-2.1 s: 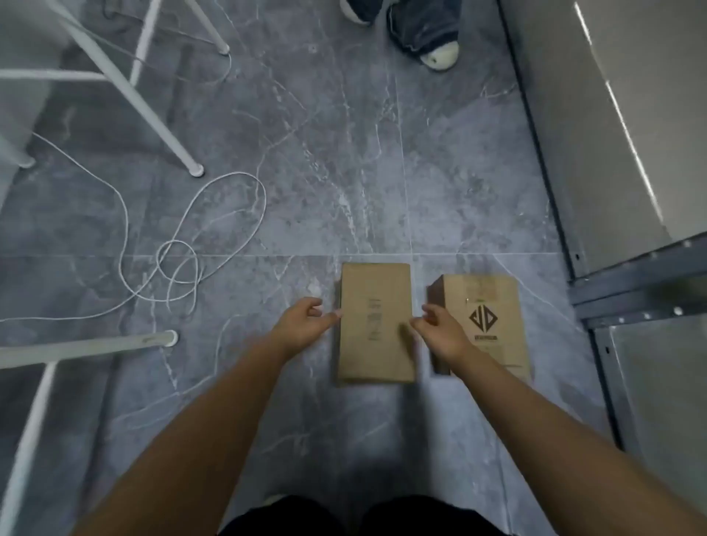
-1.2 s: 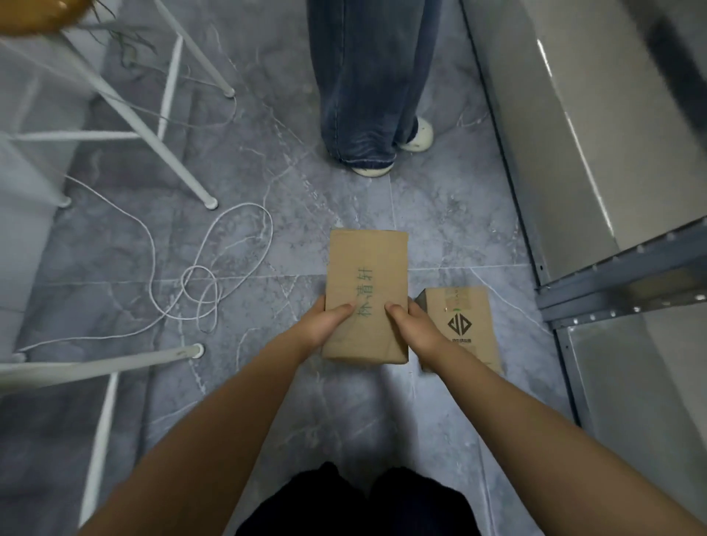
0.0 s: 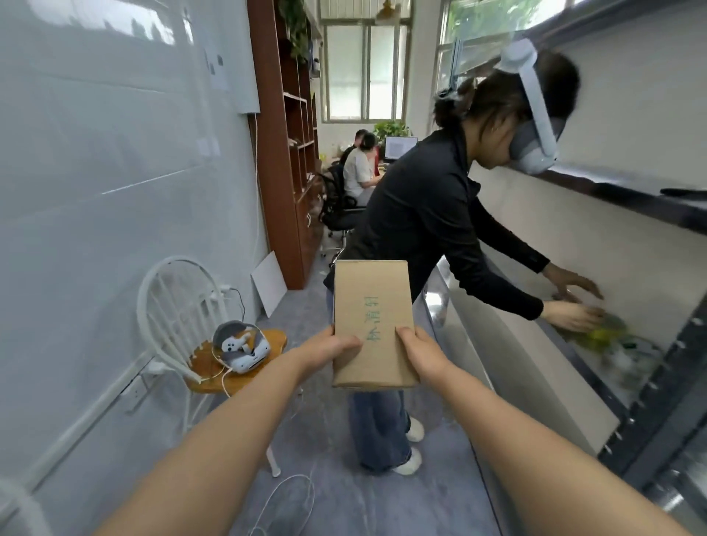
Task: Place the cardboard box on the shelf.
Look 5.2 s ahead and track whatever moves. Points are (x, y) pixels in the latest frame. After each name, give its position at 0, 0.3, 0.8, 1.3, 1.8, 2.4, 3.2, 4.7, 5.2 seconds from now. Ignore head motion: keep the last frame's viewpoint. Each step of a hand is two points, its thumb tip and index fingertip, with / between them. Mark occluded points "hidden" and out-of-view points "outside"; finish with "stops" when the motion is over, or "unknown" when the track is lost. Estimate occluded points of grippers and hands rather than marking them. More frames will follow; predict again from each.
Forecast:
cardboard box with green lettering: (373, 324) (377, 290) (378, 256) (366, 258) (370, 257) (371, 251) (423, 262) outside hidden
left hand: (363, 339)/(362, 328) (340, 280)/(349, 286) (345, 254)/(313, 260) (349, 261)/(318, 267) (308, 235)/(325, 260) (321, 238)/(348, 250) (391, 241)/(410, 249) outside unknown
right hand: (400, 325)/(395, 325) (409, 294)/(400, 293) (419, 259)/(407, 265) (377, 257)/(421, 228) (393, 246)/(395, 245) (410, 250)/(399, 254) (463, 253)/(440, 263) outside unknown

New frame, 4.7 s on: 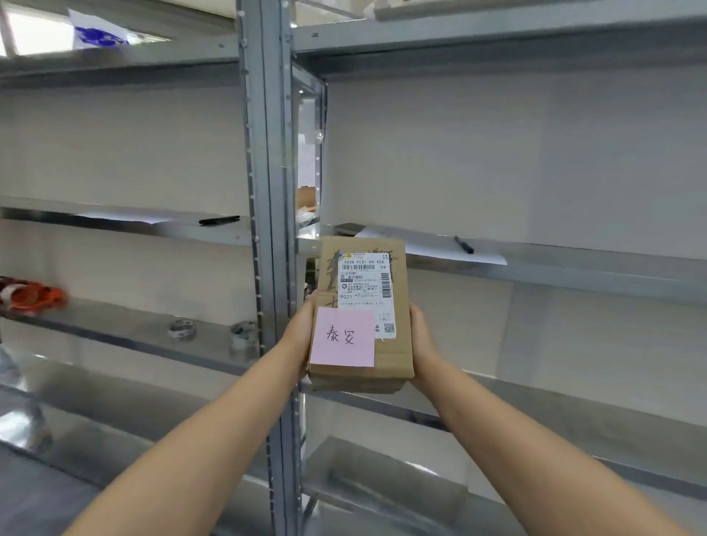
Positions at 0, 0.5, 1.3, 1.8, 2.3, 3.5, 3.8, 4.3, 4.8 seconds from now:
cardboard box with green lettering: (360, 314) (527, 331) outside outside outside hidden hidden hidden hidden
left hand: (331, 291)/(346, 302) (488, 310)/(516, 324) outside outside outside unknown
right hand: (399, 306)/(378, 313) (571, 324)/(544, 330) outside outside outside unknown

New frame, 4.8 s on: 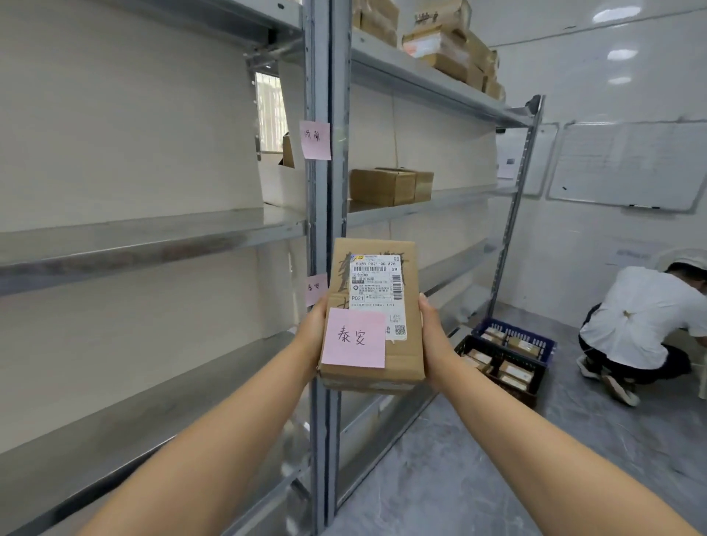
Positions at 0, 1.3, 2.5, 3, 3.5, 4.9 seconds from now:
cardboard box with green lettering: (373, 315) (262, 324) (230, 336) (240, 333) (254, 331) (254, 331)
left hand: (341, 294)/(358, 304) (220, 313)/(202, 338) (192, 347)/(184, 372) (205, 349)/(195, 377) (220, 339)/(218, 348) (208, 349)/(217, 356)
right hand: (417, 298)/(385, 309) (259, 301)/(261, 318) (262, 304)/(250, 323) (272, 309)/(257, 324) (288, 318)/(274, 329) (277, 317)/(269, 325)

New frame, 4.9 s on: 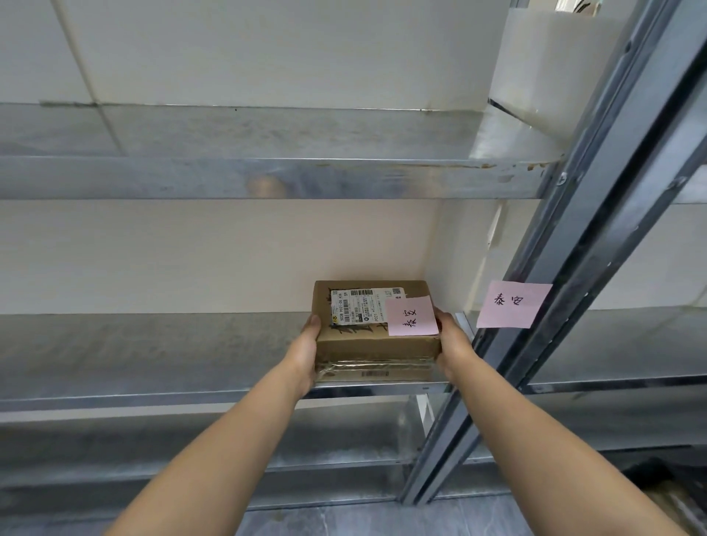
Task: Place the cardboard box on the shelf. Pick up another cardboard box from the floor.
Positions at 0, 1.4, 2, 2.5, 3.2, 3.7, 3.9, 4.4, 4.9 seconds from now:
cardboard box with green lettering: (376, 328) (352, 346) hidden hidden hidden hidden hidden hidden hidden
left hand: (320, 315)/(334, 323) outside outside unknown
right hand: (431, 307)/(414, 314) (54, 462)/(60, 428) outside outside outside outside outside outside outside

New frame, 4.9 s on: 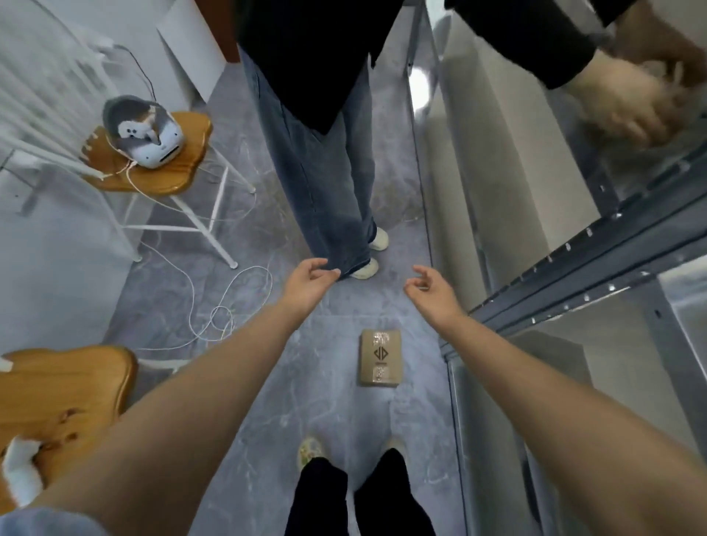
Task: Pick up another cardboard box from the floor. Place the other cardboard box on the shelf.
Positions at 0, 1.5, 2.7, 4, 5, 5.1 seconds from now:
cardboard box with black diamond logo: (380, 357) (380, 349) (342, 70) outside outside outside
left hand: (339, 271)/(328, 264) (364, 340)/(366, 339) (276, 10)/(294, 73) outside outside outside
right hand: (407, 285)/(412, 269) (381, 350)/(390, 348) (379, 23)/(415, 14) outside outside outside

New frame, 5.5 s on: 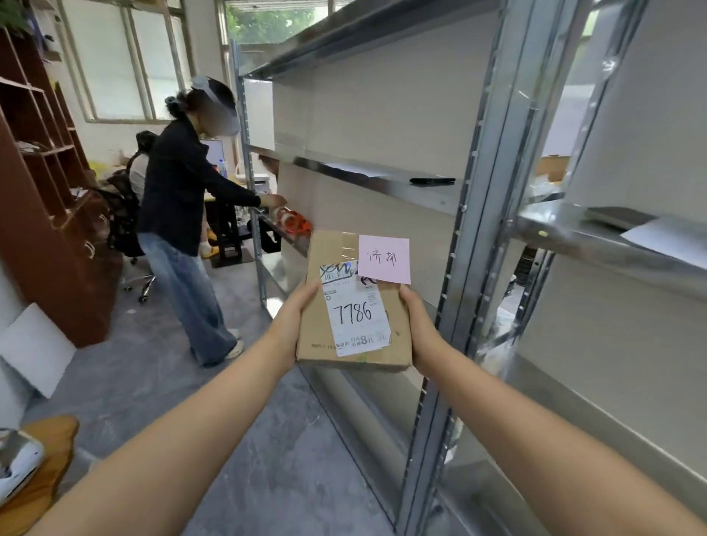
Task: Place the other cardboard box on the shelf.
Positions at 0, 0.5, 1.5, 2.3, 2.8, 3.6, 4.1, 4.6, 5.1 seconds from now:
cardboard box with black diamond logo: (355, 301) (483, 348) outside hidden hidden hidden hidden hidden hidden
left hand: (321, 282)/(335, 287) (444, 319)/(458, 332) outside unknown
right hand: (398, 291)/(375, 296) (541, 347)/(518, 344) unknown

